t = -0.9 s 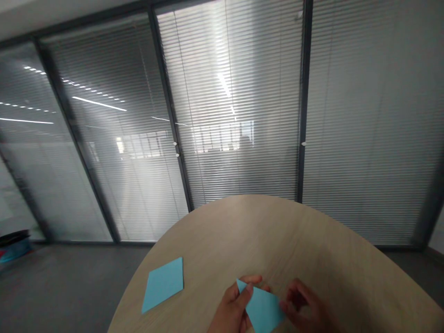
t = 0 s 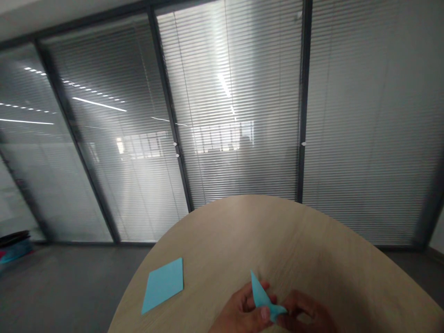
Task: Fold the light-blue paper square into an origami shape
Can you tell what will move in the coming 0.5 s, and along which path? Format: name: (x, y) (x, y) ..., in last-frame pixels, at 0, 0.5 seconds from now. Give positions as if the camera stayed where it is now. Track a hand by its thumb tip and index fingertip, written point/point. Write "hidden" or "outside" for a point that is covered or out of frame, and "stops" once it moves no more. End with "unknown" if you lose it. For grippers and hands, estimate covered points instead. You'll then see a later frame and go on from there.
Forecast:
light-blue paper square: (264, 301) (273, 303)
left hand: (265, 313)/(269, 291) (268, 308)/(275, 303)

